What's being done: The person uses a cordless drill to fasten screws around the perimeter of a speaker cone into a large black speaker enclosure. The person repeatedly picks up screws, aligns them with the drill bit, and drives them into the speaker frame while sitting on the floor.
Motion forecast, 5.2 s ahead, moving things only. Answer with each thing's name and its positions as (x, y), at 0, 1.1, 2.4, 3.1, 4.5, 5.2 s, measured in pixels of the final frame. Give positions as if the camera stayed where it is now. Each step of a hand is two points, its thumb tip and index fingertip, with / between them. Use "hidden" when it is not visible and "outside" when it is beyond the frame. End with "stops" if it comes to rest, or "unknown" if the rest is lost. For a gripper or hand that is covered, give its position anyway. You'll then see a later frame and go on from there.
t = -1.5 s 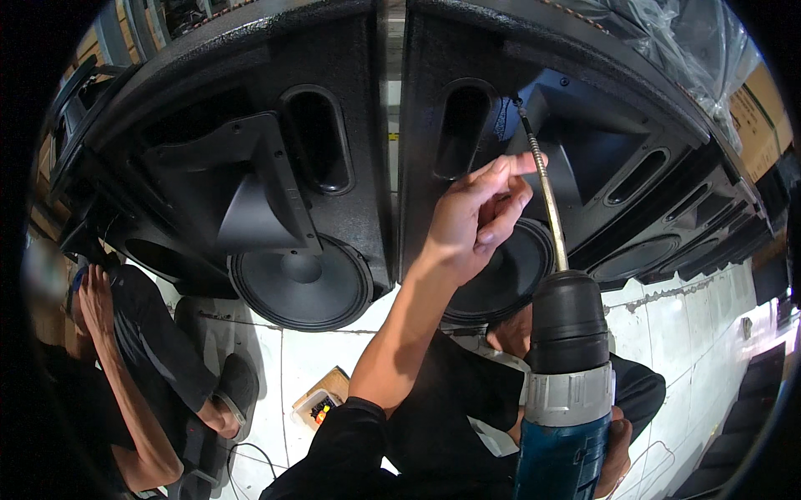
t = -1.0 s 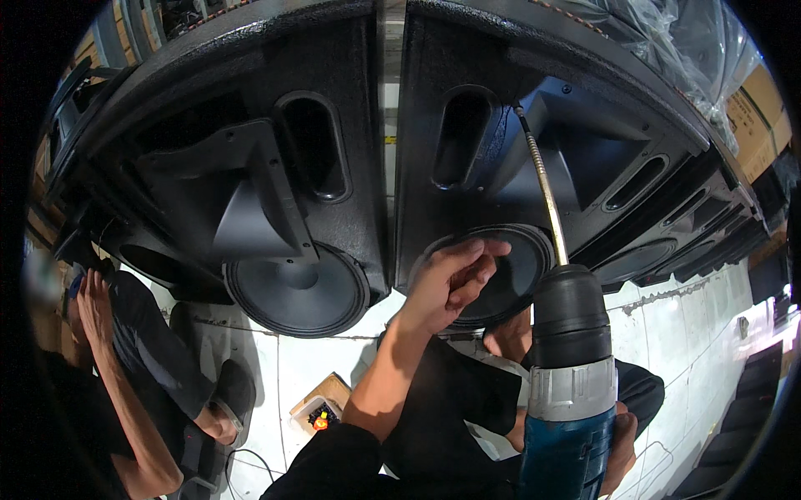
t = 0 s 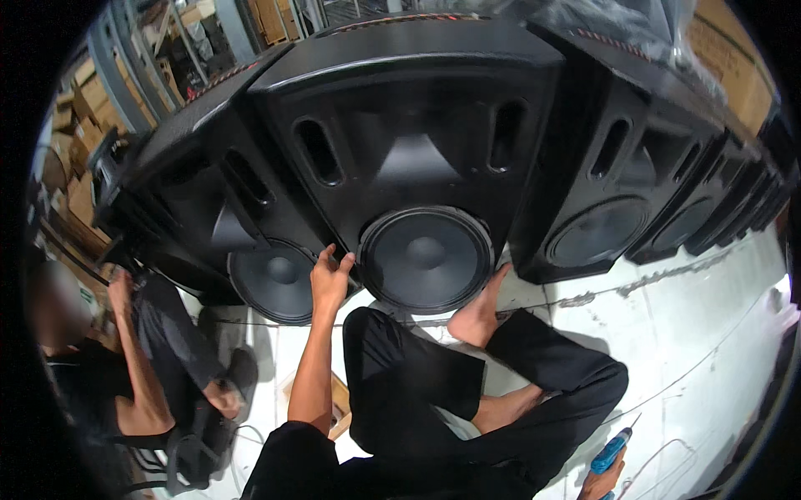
blue cordless drill: (609, 455) hidden (596, 444) stops
large black speaker enclosure: (413, 169) (413, 169) (413, 169) (411, 175) (444, 173) (444, 173)
large black speaker enclosure: (626, 175) (621, 167) (649, 170) (627, 188) stops
round black speaker cone: (425, 257) (425, 257) (425, 257) (422, 257) (451, 259) (451, 259)
left hand: (351, 258)/(331, 248) (541, 249)/(522, 221) (561, 252)/(536, 211) (338, 224)/(315, 212) (345, 329)/(353, 329) (293, 402)/(291, 395)
right hand: (603, 461)/(627, 444) (657, 210)/(650, 202) (687, 164)/(703, 167) (511, 128)/(538, 120) (537, 303)/(546, 289) (522, 339)/(526, 329)

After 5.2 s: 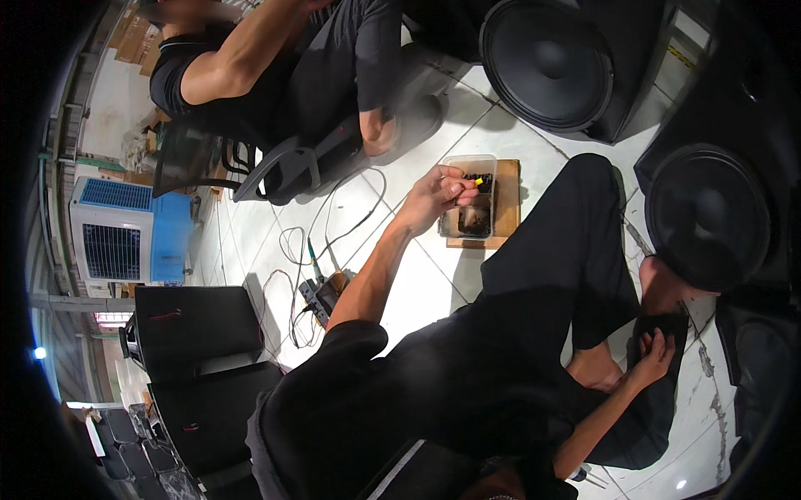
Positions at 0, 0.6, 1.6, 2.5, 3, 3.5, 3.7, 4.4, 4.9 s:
round black speaker cone: (707, 219) (707, 219) (712, 222) (709, 251) (727, 216) (735, 208) (733, 208) (730, 207) (716, 196)
left hand: (458, 184)/(461, 176) (487, 148)/(489, 146) (716, 157)/(713, 142) (712, 222)/(714, 211) (749, 179)/(745, 167) (762, 179)/(760, 168) (760, 177)/(757, 166) (755, 178)/(755, 168) (750, 156)/(750, 144)
right hand: (662, 336)/(669, 331) (656, 335)/(664, 333) (707, 289)/(712, 282) (697, 299)/(710, 292) (713, 273)/(719, 274) (723, 263)/(725, 270) stops

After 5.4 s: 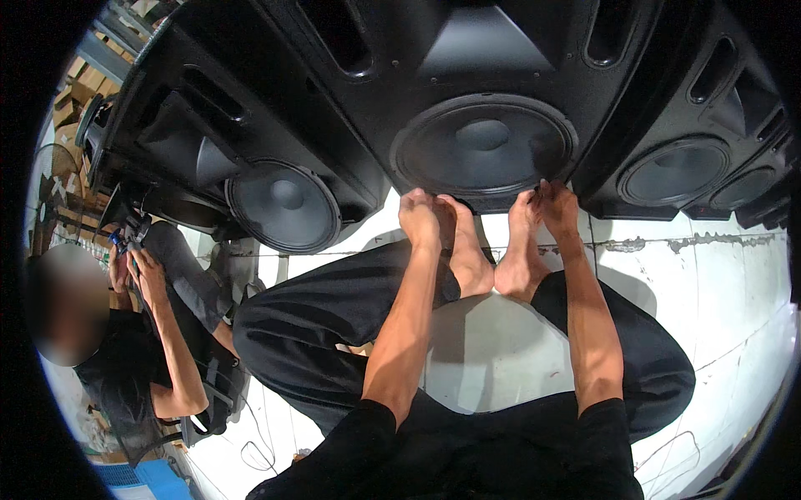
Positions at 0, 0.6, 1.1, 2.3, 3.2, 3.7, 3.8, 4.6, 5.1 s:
left hand: (417, 189)/(424, 192) (412, 190)/(420, 191) (409, 187)/(418, 191) (408, 186)/(417, 192) (295, 358)/(299, 354) (345, 335)/(347, 335) (342, 341)/(343, 340) (338, 355)/(332, 352) (321, 363)/(323, 359)
right hand: (540, 181)/(546, 190) (541, 183)/(543, 194) (543, 181)/(544, 195) (542, 182)/(538, 193) (516, 246)/(518, 232) (498, 232)/(501, 216) (498, 231)/(502, 214) (526, 257)/(533, 230) (549, 445)/(549, 414)

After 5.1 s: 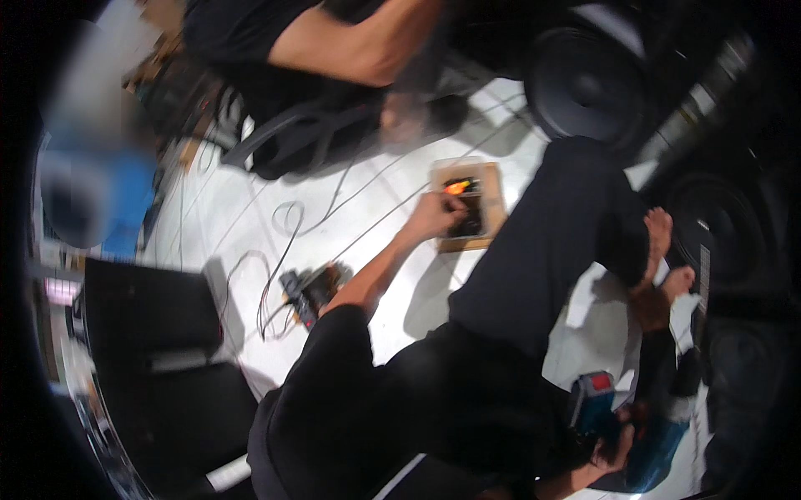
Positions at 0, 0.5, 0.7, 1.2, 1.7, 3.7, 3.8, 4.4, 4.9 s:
blue cordless drill: (657, 431) (626, 396) (640, 393) (635, 394) (656, 401) (631, 342) (631, 341) (637, 339) (636, 338)
small black screw: hidden hidden (715, 210) (741, 244) (745, 240) (753, 219) stops
left hand: (459, 216)/(460, 214) (495, 102)/(499, 102) (696, 183)/(692, 178) (728, 233)/(725, 231) (729, 237)/(728, 224) (745, 207)/(745, 228) stops
right hand: (626, 429)/(640, 406) (595, 399)/(611, 378) (615, 386)/(630, 370) (610, 390)/(623, 376) (638, 395)/(642, 381) (638, 340)/(635, 348) (639, 341)/(635, 347) (636, 332)/(642, 348) unknown

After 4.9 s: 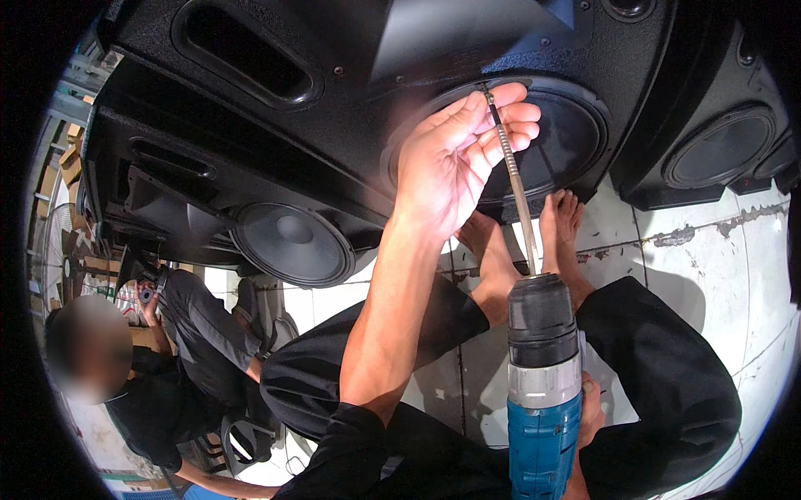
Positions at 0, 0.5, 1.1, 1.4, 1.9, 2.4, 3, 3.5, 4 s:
blue cordless drill: (545, 381) (543, 380) (542, 373) (546, 365) (546, 347) (549, 338) (555, 320) (538, 294) (548, 334)
small black screw: (486, 89) (483, 88) (483, 89) (482, 85) (467, 81) stops
left hand: (469, 90)/(513, 93) (467, 87)/(513, 93) (468, 91)/(513, 92) (467, 88)/(513, 90) (527, 498)/(576, 427) outside/(573, 469) outside/(589, 469) (527, 498)/(582, 462) (557, 457)/(592, 423)

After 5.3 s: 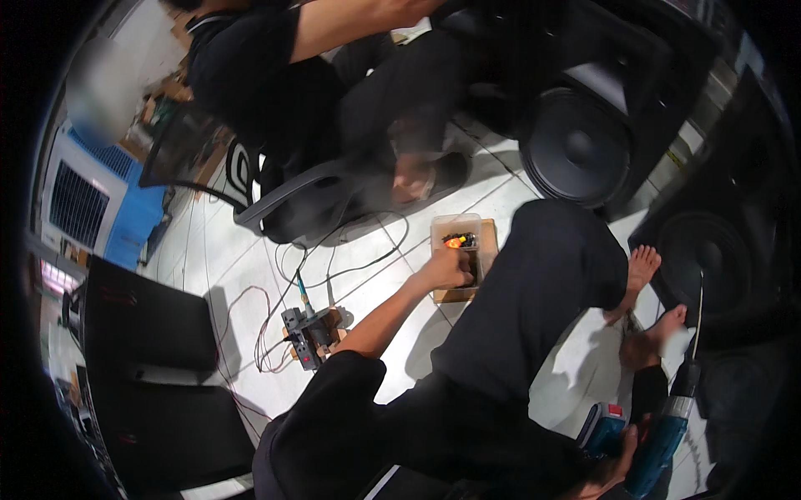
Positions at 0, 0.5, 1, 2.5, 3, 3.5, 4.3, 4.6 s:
blue cordless drill: (661, 431) (607, 450) (614, 450) (603, 379) (604, 376) (610, 367) stops
small black screw: hidden hidden (696, 300) hidden hidden (660, 294) (660, 290) (669, 291)
left hand: (477, 277)/(474, 273) (661, 252)/(660, 248) (694, 288)/(691, 292) (665, 297)/(657, 299) (659, 298)/(656, 298) (652, 296)/(650, 284) (644, 294)/(646, 275) (660, 313)/(647, 298)
right hand: (637, 438)/(647, 426) (579, 443)/(612, 435) (592, 445)/(622, 438) (599, 403)/(622, 374) (603, 402)/(622, 375) (611, 394)/(629, 371) stops

